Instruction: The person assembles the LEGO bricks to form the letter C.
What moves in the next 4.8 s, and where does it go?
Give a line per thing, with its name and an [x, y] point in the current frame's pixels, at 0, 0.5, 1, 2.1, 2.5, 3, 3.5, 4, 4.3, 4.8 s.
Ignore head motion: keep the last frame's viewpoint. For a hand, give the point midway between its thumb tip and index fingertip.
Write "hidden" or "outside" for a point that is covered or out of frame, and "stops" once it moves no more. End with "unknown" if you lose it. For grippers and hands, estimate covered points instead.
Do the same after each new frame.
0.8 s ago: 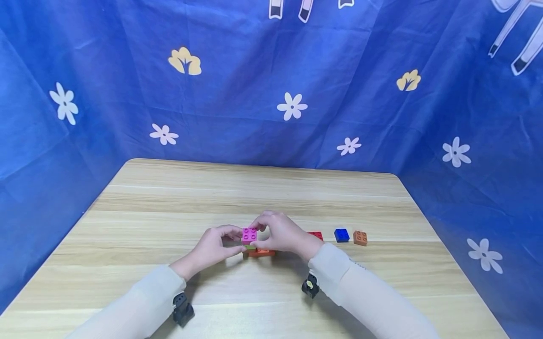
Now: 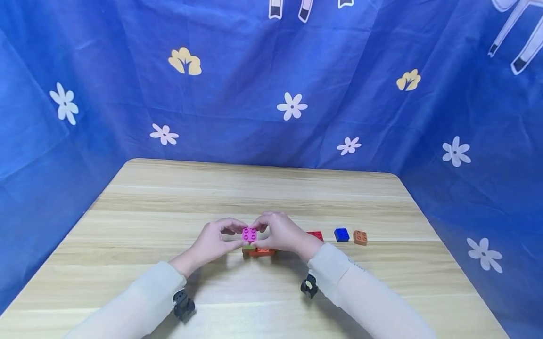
orange-brown square brick: [361, 237] [361, 237] [361, 237] [361, 237] [361, 237] [360, 237] [362, 237] [356, 222] [338, 218] [306, 223]
right hand: [237, 239] [236, 238] [244, 238] [308, 235] [331, 233] [344, 235] [349, 238] [342, 223] [324, 220] [292, 224]

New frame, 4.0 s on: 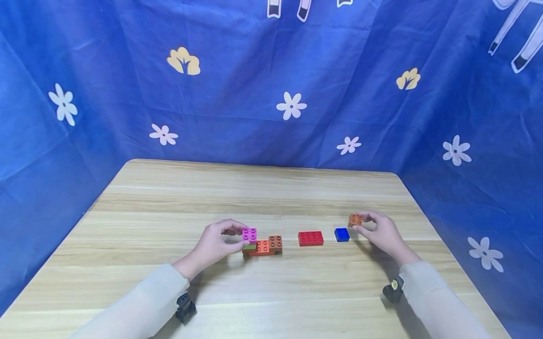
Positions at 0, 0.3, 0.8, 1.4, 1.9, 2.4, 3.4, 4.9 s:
orange-brown square brick: [356, 221] [338, 218] [306, 223] [270, 226] [253, 229] [250, 231] stops
right hand: [342, 222] [324, 219] [292, 224] [255, 226] [238, 231] [234, 233] [234, 235] [278, 236]

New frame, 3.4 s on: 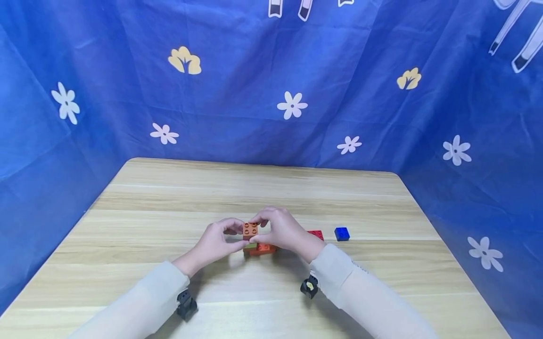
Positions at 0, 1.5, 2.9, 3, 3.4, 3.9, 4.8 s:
red long brick: [316, 234] [316, 234] [301, 216] [296, 214] [278, 217] [265, 220] [262, 222]
right hand: [235, 233] [279, 235] [286, 219] [281, 218] [262, 220] [249, 224] [248, 226]

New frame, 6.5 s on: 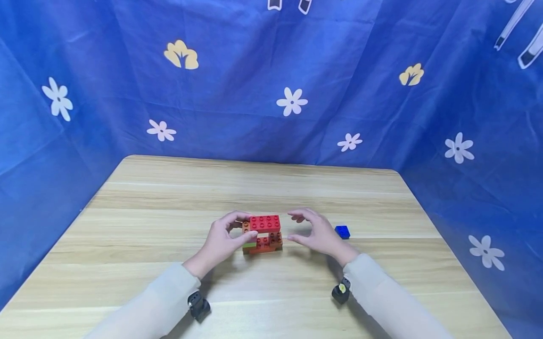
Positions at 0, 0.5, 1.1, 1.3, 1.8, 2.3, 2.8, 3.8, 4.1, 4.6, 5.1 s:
blue square brick: [343, 232] [343, 232] [342, 232] [343, 233] [326, 230] [291, 232] [281, 231] stops
right hand: [274, 226] [305, 226] [327, 233] [330, 235] [313, 232] [277, 233] [266, 231] stops

